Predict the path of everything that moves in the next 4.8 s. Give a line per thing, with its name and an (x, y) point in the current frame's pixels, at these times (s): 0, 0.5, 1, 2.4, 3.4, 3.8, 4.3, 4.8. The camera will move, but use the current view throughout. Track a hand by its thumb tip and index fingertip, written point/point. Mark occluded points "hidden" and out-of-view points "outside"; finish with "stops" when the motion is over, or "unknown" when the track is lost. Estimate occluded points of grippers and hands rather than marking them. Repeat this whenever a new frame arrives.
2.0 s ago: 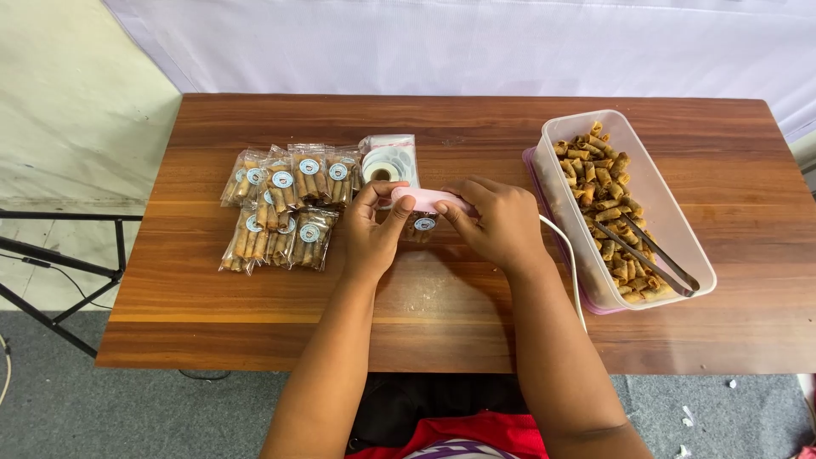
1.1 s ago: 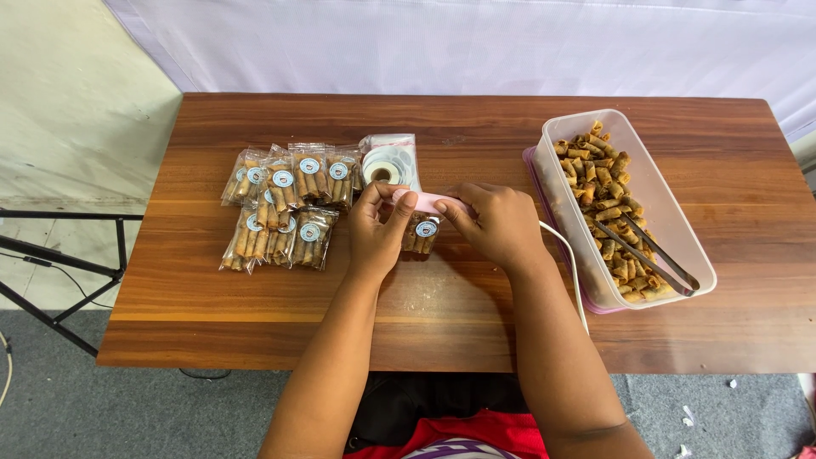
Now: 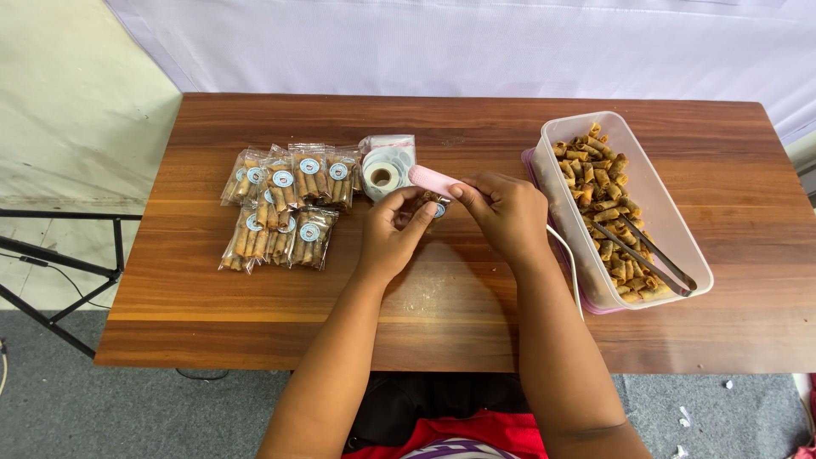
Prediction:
pink mini hair straightener used as a sealer: (451, 187) (460, 172) (455, 182) (483, 182) (461, 195) stops
clear snack packet with blue round sticker: (430, 212) (428, 212) (431, 213) (438, 221) (415, 220) stops
left hand: (434, 206)/(430, 195) (431, 201)/(427, 192) (435, 204)/(430, 199) (425, 198)/(429, 196) (409, 194)/(408, 189) (406, 192)/(403, 190) stops
right hand: (457, 189)/(462, 186) (474, 174)/(469, 191) (462, 180)/(464, 181) (445, 201)/(448, 192) (453, 201)/(470, 187) (451, 207)/(460, 185) (453, 204)/(462, 188) (454, 200)/(462, 187)

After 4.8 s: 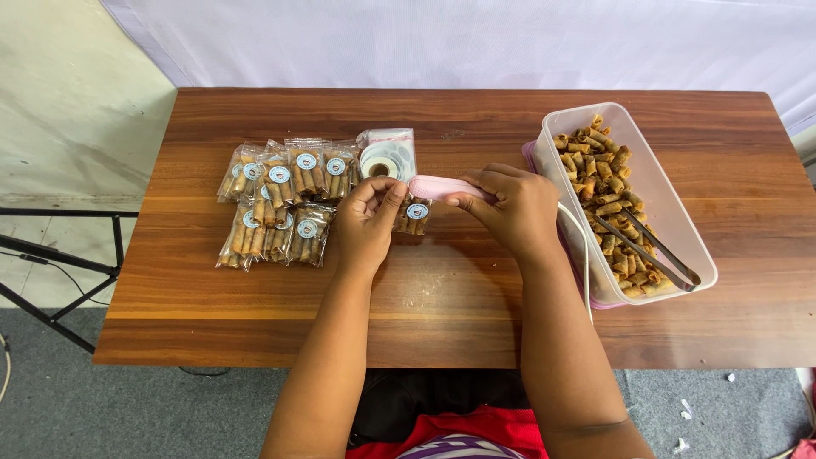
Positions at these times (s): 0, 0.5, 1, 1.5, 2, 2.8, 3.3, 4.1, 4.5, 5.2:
pink mini hair straightener used as a sealer: (455, 190) (447, 192) (444, 194) (442, 194) (455, 176) (473, 163) (463, 163) (436, 187) (430, 192) (426, 195)
clear snack packet with blue round sticker: (414, 215) (410, 213) (408, 211) (406, 208) (405, 184) (415, 177) (434, 188) (416, 207) (411, 210) (406, 210)
left hand: (402, 185)/(402, 186) (419, 192)/(414, 177) (414, 191)/(409, 182) (413, 192)/(406, 181) (422, 201)/(395, 157) (417, 195)/(399, 167) (432, 206)/(423, 178) (387, 191)/(391, 154) (396, 191)/(400, 176) (393, 188)/(394, 176)
right hand: (454, 195)/(462, 182) (445, 200)/(453, 187) (445, 206)/(449, 189) (442, 206)/(449, 195) (452, 185)/(462, 180) (479, 164)/(465, 189) (467, 164)/(461, 185) (435, 197)/(443, 177) (426, 206)/(432, 174) (426, 210)/(431, 189)

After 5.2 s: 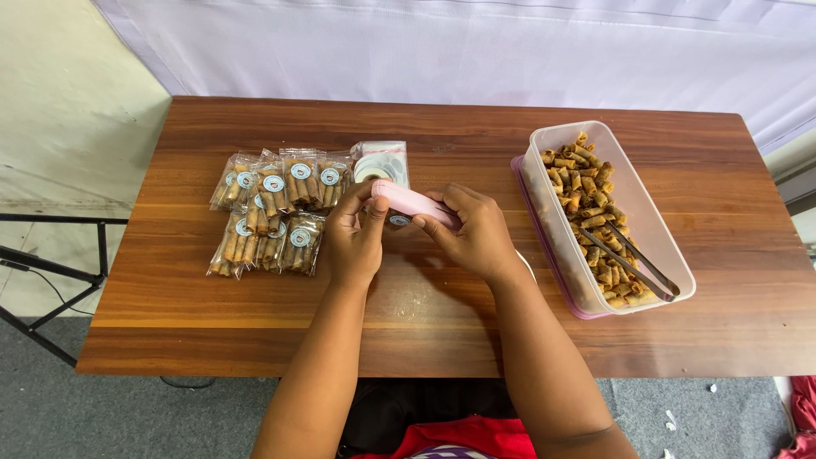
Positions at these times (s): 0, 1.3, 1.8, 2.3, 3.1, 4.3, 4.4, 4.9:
pink mini hair straightener used as a sealer: (418, 205) (438, 180) (444, 180) (446, 175) (442, 181) (442, 188) (437, 193) (420, 207)
clear snack packet with blue round sticker: (399, 219) (408, 204) (410, 204) (411, 204) (409, 208) (417, 196) (412, 199) (403, 217)
left hand: (387, 198)/(388, 186) (417, 209)/(395, 188) (421, 208)/(397, 189) (427, 212)/(399, 188) (397, 198)/(409, 224) (402, 199)/(402, 185) (397, 196)/(400, 179) (392, 199)/(393, 184)
right hand: (418, 219)/(424, 199) (445, 189)/(438, 180) (451, 188)/(444, 182) (454, 181)/(441, 196) (451, 190)/(437, 195) (445, 194)/(443, 184) (442, 198)/(440, 183) (419, 217)/(420, 204)

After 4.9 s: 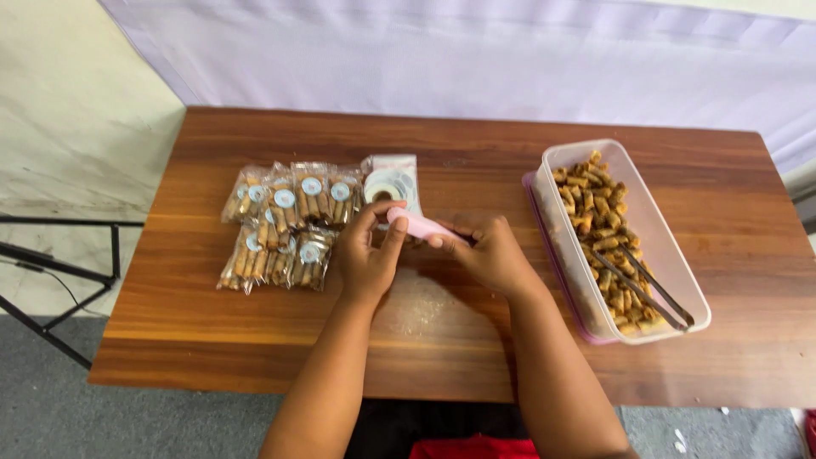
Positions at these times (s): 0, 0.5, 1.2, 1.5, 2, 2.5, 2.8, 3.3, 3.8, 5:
pink mini hair straightener used as a sealer: (430, 231) (430, 227) (428, 224) (430, 226) (432, 229) (431, 226) (430, 226) (433, 225) (444, 212) (451, 209)
clear snack packet with blue round sticker: (413, 240) (411, 241) (410, 237) (413, 237) (414, 240) (413, 237) (415, 235) (415, 235) (426, 224) (422, 228)
left hand: (402, 223)/(403, 206) (402, 212)/(400, 203) (400, 210)/(402, 203) (405, 211)/(404, 204) (405, 213)/(404, 206) (408, 210)/(407, 203) (406, 210)/(405, 201) (404, 211)/(406, 203) (423, 220)/(421, 203) (424, 221)/(421, 210)
right hand: (429, 241)/(430, 227) (434, 234)/(438, 230) (438, 230)/(446, 227) (441, 230)/(441, 226) (437, 229)/(436, 224) (437, 228)/(440, 231) (436, 227)/(437, 228) (438, 228)/(440, 224) (455, 216)/(453, 223) (458, 205)/(463, 238)

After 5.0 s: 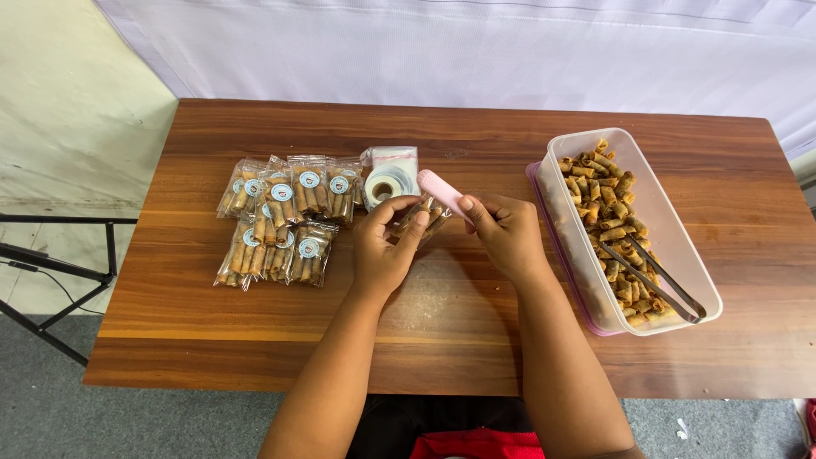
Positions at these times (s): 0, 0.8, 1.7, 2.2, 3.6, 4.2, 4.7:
pink mini hair straightener used as a sealer: (454, 200) (459, 187) (462, 193) (459, 196) (455, 201) (442, 215) (437, 215)
left hand: (427, 213)/(423, 202) (428, 215)/(427, 202) (432, 221)/(424, 194) (440, 226)/(422, 193) (423, 220)/(444, 211) (411, 215)/(407, 186) (400, 211)/(404, 191)
right hand: (462, 196)/(467, 230) (471, 192)/(463, 198) (473, 193)/(469, 199) (468, 193)/(464, 204) (465, 198)/(460, 202) (444, 225)/(453, 208) (438, 230)/(441, 201)

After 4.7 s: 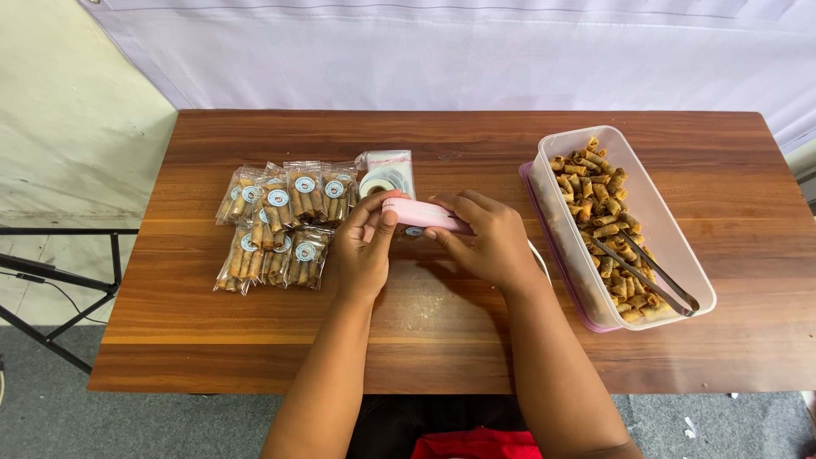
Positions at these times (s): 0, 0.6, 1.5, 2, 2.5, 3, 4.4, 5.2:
pink mini hair straightener used as a sealer: (428, 215) (429, 220) (442, 205) (450, 199) (448, 203) (494, 212) (505, 240) (505, 240)
clear snack packet with blue round sticker: (413, 233) (412, 247) (423, 229) (417, 224) (418, 226) (416, 217) (443, 247) (446, 239)
left hand: (392, 213)/(396, 193) (397, 213)/(396, 201) (438, 228)/(430, 227) (427, 222)/(426, 218) (428, 221)/(429, 221) (423, 219)/(421, 210) (430, 222)/(430, 222) (447, 235)/(443, 221)
right hand: (430, 231)/(432, 202) (434, 230)/(439, 218) (450, 212)/(453, 211) (455, 197)/(458, 227) (451, 201)/(457, 221) (483, 216)/(511, 211) (453, 220)/(450, 218) (467, 211)/(462, 203)

